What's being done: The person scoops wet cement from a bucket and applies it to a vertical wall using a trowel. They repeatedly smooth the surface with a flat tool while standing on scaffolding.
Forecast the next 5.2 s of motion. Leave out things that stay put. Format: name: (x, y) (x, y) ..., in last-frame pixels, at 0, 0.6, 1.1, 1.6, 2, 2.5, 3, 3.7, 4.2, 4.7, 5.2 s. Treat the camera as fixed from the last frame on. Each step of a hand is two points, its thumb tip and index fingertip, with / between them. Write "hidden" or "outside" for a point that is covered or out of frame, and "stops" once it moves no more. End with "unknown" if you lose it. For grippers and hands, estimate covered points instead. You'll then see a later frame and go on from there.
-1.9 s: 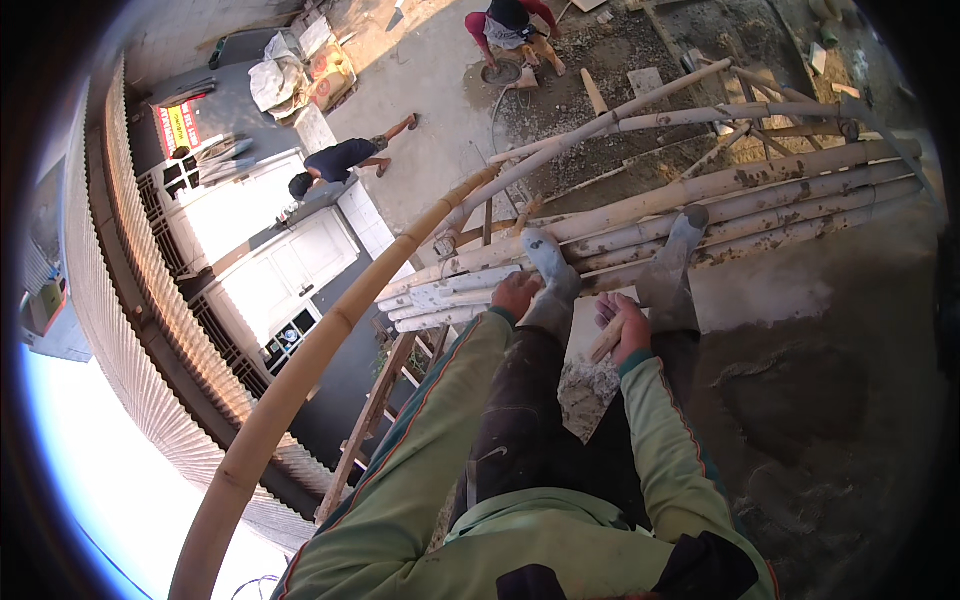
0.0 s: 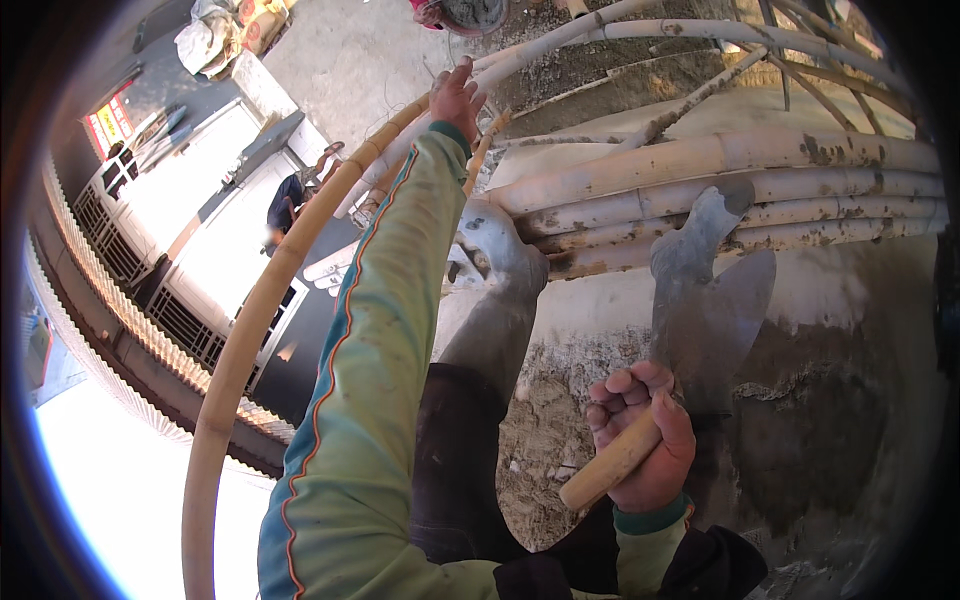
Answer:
metal trowel with wooden handle: (702, 360) (771, 369) (779, 419) (788, 422) (767, 412) (793, 399) (787, 245) (821, 354) (683, 506) (753, 388) (704, 418)
round reddish cement bucket: (471, 12) (512, 40) (557, 56) (730, 174) (891, 335) (832, 267) stops
left hand: (464, 62)/(458, 70) (473, 55)/(467, 20) (542, 97)/(525, 84) (677, 262)/(663, 253) (840, 473)/(843, 457) (817, 146)/(805, 115) (508, 466)/(496, 408) (482, 425)/(484, 374) (461, 420)/(461, 370) (477, 423)/(478, 373) (479, 420)/(476, 370)
right hand: (669, 401)/(648, 368) (739, 425)/(735, 387) (738, 476)/(737, 435) (759, 442)/(759, 411) (755, 399)/(752, 385) (778, 415)/(754, 406) (757, 291)/(767, 261) (755, 446)/(749, 408) (665, 521)/(652, 522) (737, 377)/(726, 376) (684, 426)/(675, 420)

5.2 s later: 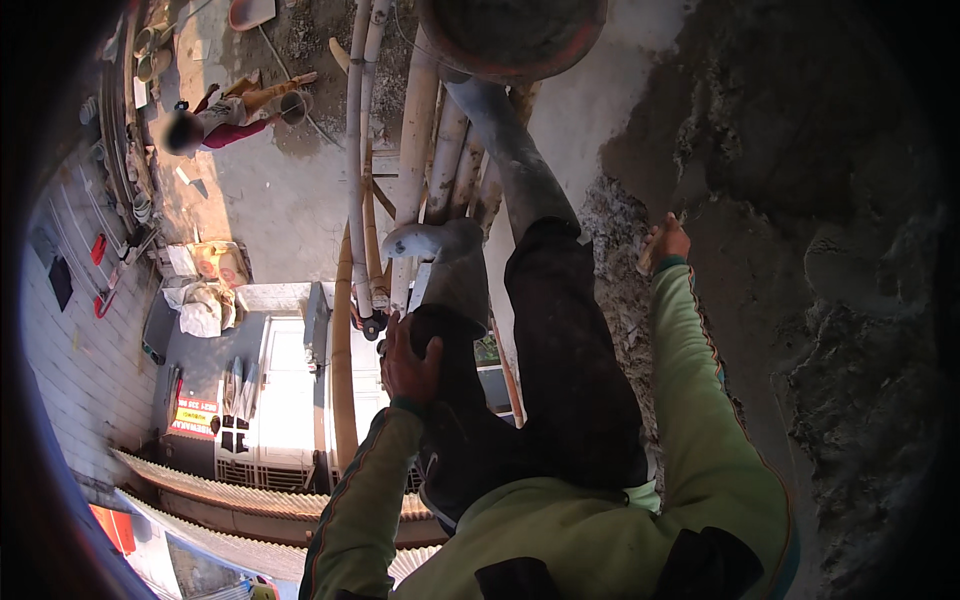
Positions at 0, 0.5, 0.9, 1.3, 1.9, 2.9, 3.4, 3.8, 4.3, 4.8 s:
metal trowel with wooden handle: (681, 192) (674, 158) (694, 184) (694, 144) (729, 168) (603, 13) (532, 29) (562, 147) (687, 139) (538, 30)
left hand: (437, 343)/(409, 319) (438, 343)/(410, 316) (444, 345)/(417, 319) (449, 343)/(421, 315) (448, 345)/(419, 318) (465, 350)/(433, 323) (459, 349)/(427, 322) (439, 348)/(412, 322) (441, 349)/(414, 326) (456, 347)/(426, 321)
right hand: (671, 215)/(662, 218) (667, 167)/(664, 173) (685, 207)/(678, 212) (675, 147)/(668, 155) (717, 193)/(711, 197) (610, 57)/(619, 46) (538, 72)/(547, 64) (586, 214)/(582, 233) (696, 194)/(704, 202) (546, 70)/(555, 59)

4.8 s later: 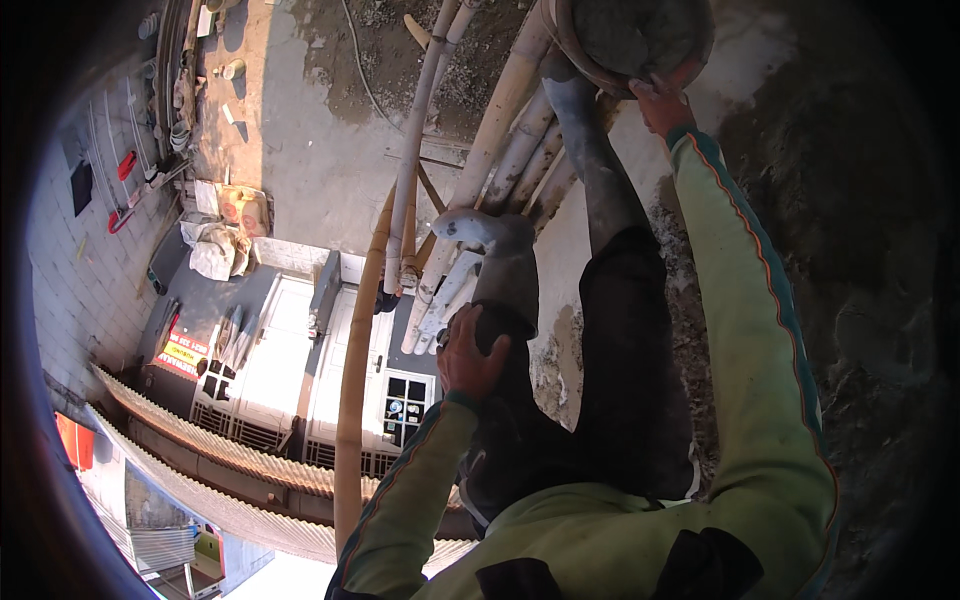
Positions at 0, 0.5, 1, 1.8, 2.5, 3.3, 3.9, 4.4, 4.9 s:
metal trowel with wooden handle: (630, 52) (678, 168) (750, 169) (643, 46) (770, 205) (645, 46) (822, 175) (617, 26) (635, 35)
right hand: (631, 92)/(638, 83) (682, 221)/(676, 236) (758, 213)/(768, 207) (647, 98)/(658, 85) (772, 256)/(775, 262) (644, 90)/(656, 78) (820, 187)/(808, 192) (628, 35)/(642, 28) (653, 96)/(672, 81)

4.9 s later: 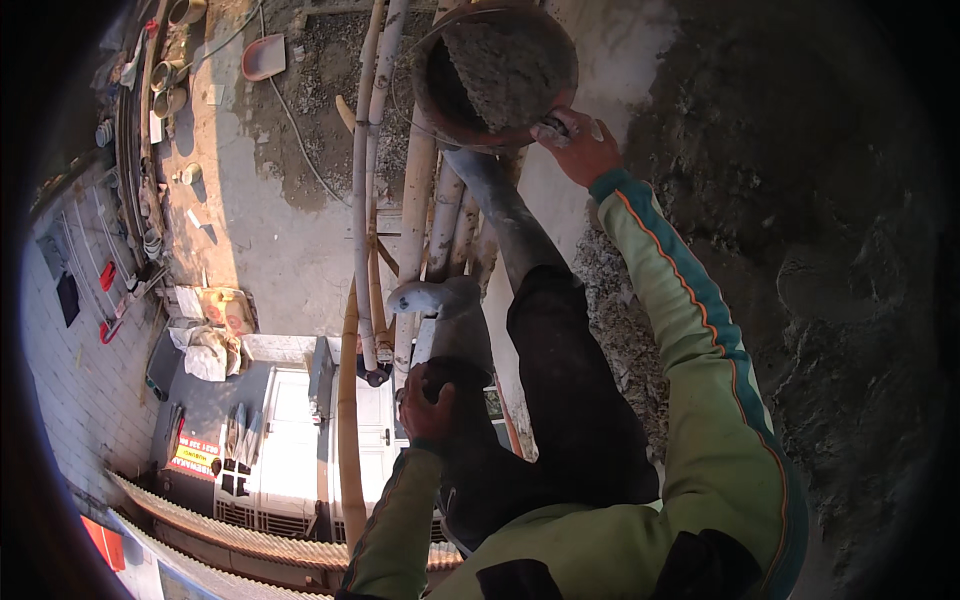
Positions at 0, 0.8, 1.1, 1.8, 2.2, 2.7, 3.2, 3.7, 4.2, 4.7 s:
metal trowel with wooden handle: (510, 85) (583, 65) (514, 81) (766, 88) (610, 96) (520, 87) (627, 233) (599, 119) (526, 89) (620, 292)
left hand: (450, 388)/(424, 366) (460, 389)/(433, 368) (460, 390)/(433, 369) (443, 376)/(418, 355) (450, 390)/(425, 369) (452, 391)/(427, 370) (430, 404)/(407, 381) (438, 402)/(414, 379) (451, 399)/(425, 377) (429, 400)/(408, 379)
right hand: (539, 139)/(556, 117) (607, 96)/(620, 89) (534, 111)/(535, 96) (777, 120)/(777, 131) (634, 144)/(648, 144) (534, 126)/(545, 114) (672, 283)/(655, 291) (622, 171)/(639, 162) (548, 129)/(554, 111) (665, 342)/(645, 346)

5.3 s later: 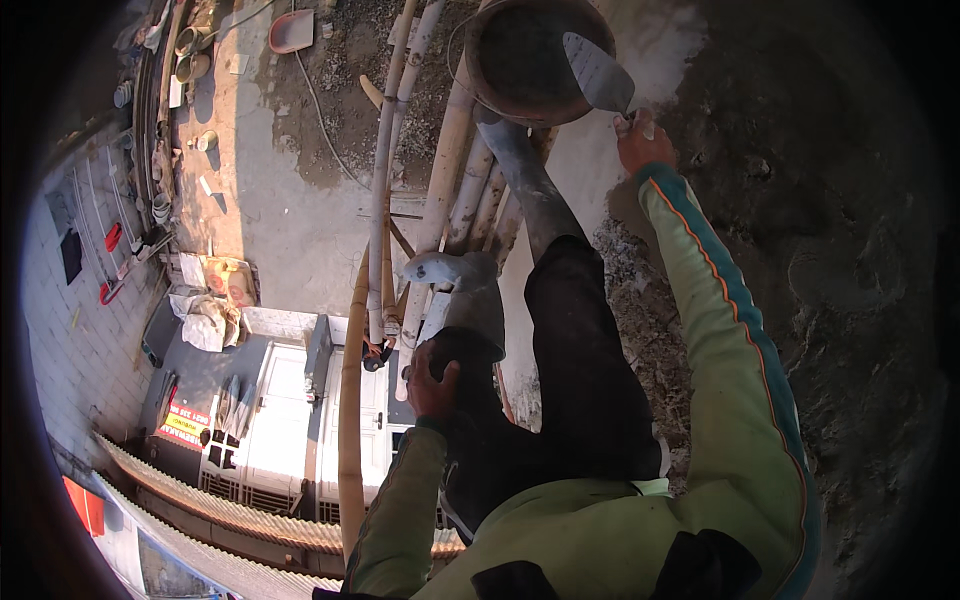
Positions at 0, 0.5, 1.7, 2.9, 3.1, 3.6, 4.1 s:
metal trowel with wooden handle: (605, 82) (728, 183) (514, 92) (527, 64) (545, 70) (813, 160) (602, 61)
left hand: (449, 365)/(427, 343) (458, 369)/(435, 348) (441, 376)/(416, 355) (472, 382)/(437, 364) (465, 381)/(434, 364) (447, 373)/(421, 355) (461, 379)/(433, 362)
right hand: (617, 119)/(636, 120) (721, 196)/(713, 203) (534, 149)/(545, 137) (537, 96)/(543, 81) (549, 118)/(563, 100) (808, 185)/(802, 198) (614, 91)/(628, 87)

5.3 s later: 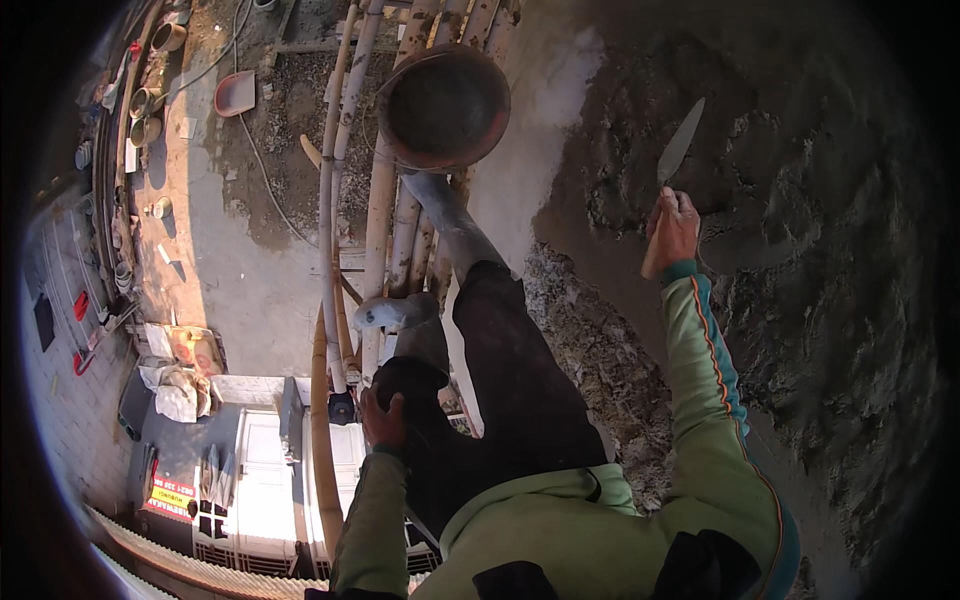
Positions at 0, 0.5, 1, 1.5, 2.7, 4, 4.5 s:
metal trowel with wooden handle: (674, 157) (428, 121) (451, 134) (691, 257) (741, 234) (843, 260) (847, 337)
left hand: (401, 398)/(379, 384) (413, 403)/(387, 391) (402, 399)/(377, 386) (349, 433)/(335, 420) (330, 437)/(318, 419) (317, 436)/(305, 420) (383, 495)/(376, 491)
right hand: (667, 189)/(661, 203) (448, 143)/(466, 133) (463, 178)/(476, 168) (683, 283)/(677, 294) (727, 251)/(720, 252) (824, 283)/(816, 281) (816, 349)/(809, 342)

